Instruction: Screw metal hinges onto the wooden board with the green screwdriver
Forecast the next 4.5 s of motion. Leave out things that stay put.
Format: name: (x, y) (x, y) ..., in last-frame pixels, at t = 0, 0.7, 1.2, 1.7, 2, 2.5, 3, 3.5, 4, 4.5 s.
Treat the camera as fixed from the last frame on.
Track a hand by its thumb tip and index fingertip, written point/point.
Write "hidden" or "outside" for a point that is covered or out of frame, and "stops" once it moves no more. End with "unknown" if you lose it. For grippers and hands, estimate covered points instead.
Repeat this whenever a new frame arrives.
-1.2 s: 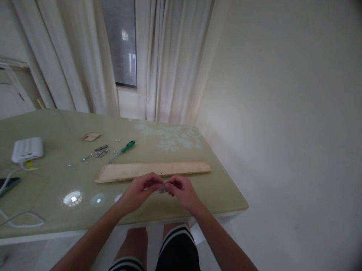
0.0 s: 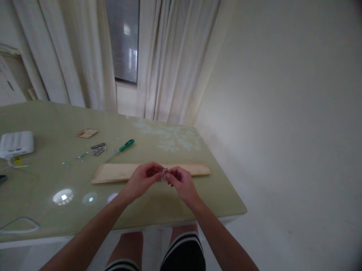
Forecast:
green-handled screwdriver: (121, 149) (121, 149) (121, 149) (120, 151) (132, 143) (176, 150) (181, 149) (179, 151) (178, 151) (178, 149)
left hand: (166, 174)/(165, 173) (153, 183)/(157, 180) (154, 179)/(156, 181) (155, 181)/(156, 182) (154, 179)/(155, 180) (154, 179)/(156, 177) (155, 177)/(156, 179) (161, 178)/(161, 178) (165, 174)/(169, 166) (117, 152)/(117, 153)
right hand: (165, 175)/(166, 175) (159, 173)/(159, 174) (151, 161)/(149, 161) (127, 148)/(121, 149) (135, 145)/(131, 145) (175, 154)/(174, 151) (178, 152)/(177, 153) (177, 153)/(176, 156) (175, 154)/(175, 156) (178, 153)/(177, 153)

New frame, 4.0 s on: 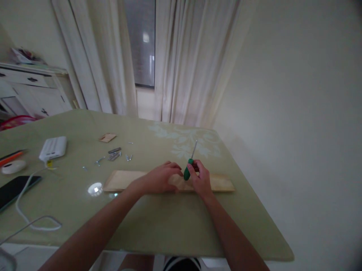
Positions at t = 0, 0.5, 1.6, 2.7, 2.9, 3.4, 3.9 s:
green-handled screwdriver: (191, 161) (191, 158) (181, 168) (194, 160) stops
small silver screw: hidden hidden (162, 161) (185, 140) stops
left hand: (177, 187)/(182, 177) (131, 157)/(131, 158) (159, 158)/(162, 161) (171, 192)/(174, 190) (168, 191)/(172, 190) stops
right hand: (188, 164)/(188, 166) (192, 163)/(191, 162) (184, 172)/(183, 166) (197, 163)/(194, 163) stops

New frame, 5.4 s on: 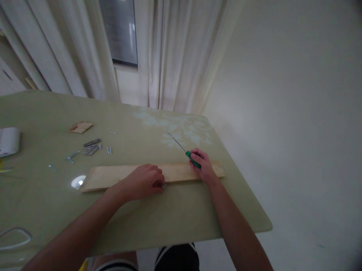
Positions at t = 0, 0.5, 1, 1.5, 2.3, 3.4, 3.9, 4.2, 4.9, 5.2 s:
small metal hinge: (161, 186) (161, 193) (161, 194) (160, 179) (159, 183) (160, 181) stops
green-handled screwdriver: (188, 154) (186, 153) (186, 154) (186, 155) (186, 154) (191, 151) (194, 153) (178, 147) (171, 151) (169, 151)
small silver screw: (169, 134) (167, 134) (166, 135) (165, 135) (164, 134) (170, 134) (162, 178) (160, 173) stops
left hand: (159, 189)/(160, 189) (158, 197)/(160, 193) (162, 193)/(160, 194) (162, 178)/(161, 180) (163, 179)/(162, 180) (160, 185)/(163, 182) (157, 188)/(161, 182) (158, 188)/(160, 182) (161, 186)/(160, 180) (162, 182)/(160, 181)
right hand: (190, 154)/(191, 155) (189, 155)/(190, 156) (189, 155)/(189, 156) (188, 156)/(189, 156) (188, 156)/(189, 157) (197, 153)/(197, 152) (202, 141)/(204, 139) (178, 132)/(184, 127) (167, 139)/(173, 134) (166, 140)/(171, 134)

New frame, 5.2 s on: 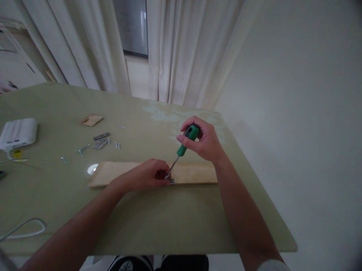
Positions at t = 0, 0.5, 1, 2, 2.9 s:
green-handled screwdriver: (180, 153) (183, 150) (191, 146) (183, 156) (185, 157)
small silver screw: (167, 176) (167, 172) (169, 162) (167, 173) (163, 180)
left hand: (170, 184)/(167, 182) (171, 174)/(167, 177) (169, 164)/(173, 165) (168, 175)/(168, 175) (163, 179)/(164, 180)
right hand: (176, 140)/(183, 133) (180, 136)/(187, 131) (196, 132)/(205, 128) (181, 141)/(191, 138) (184, 142)/(195, 139)

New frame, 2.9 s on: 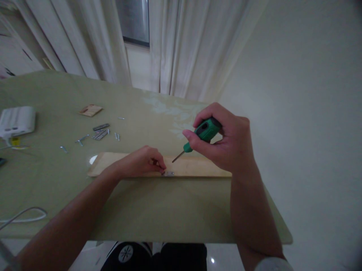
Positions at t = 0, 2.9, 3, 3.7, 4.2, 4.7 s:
green-handled screwdriver: (187, 148) (156, 160) (156, 160) (161, 161) (161, 166) (164, 162)
right hand: (186, 133)/(198, 130) (169, 157)/(137, 144) (166, 155)/(145, 144) (175, 156)/(147, 137) (160, 157)/(171, 150) (152, 147)/(180, 139)

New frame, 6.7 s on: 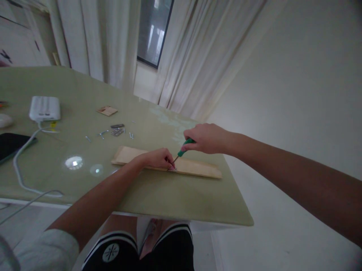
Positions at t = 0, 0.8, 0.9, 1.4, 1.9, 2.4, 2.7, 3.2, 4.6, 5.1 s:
left hand: (173, 170)/(174, 170) (174, 171)/(173, 172) (175, 170)/(172, 172) (175, 170)/(170, 172) (175, 168)/(173, 171) (179, 165)/(176, 169) (179, 166)/(176, 171) (183, 165)/(178, 171) (189, 157)/(178, 162) (188, 156)/(176, 161)
right hand: (183, 148)/(189, 143) (180, 155)/(182, 144) (180, 152)/(187, 145) (183, 152)/(192, 154) (180, 153)/(189, 153) (184, 150)/(190, 149) (185, 157)/(181, 151) (184, 154)/(181, 150) (185, 153)/(178, 151) (184, 151)/(176, 152)

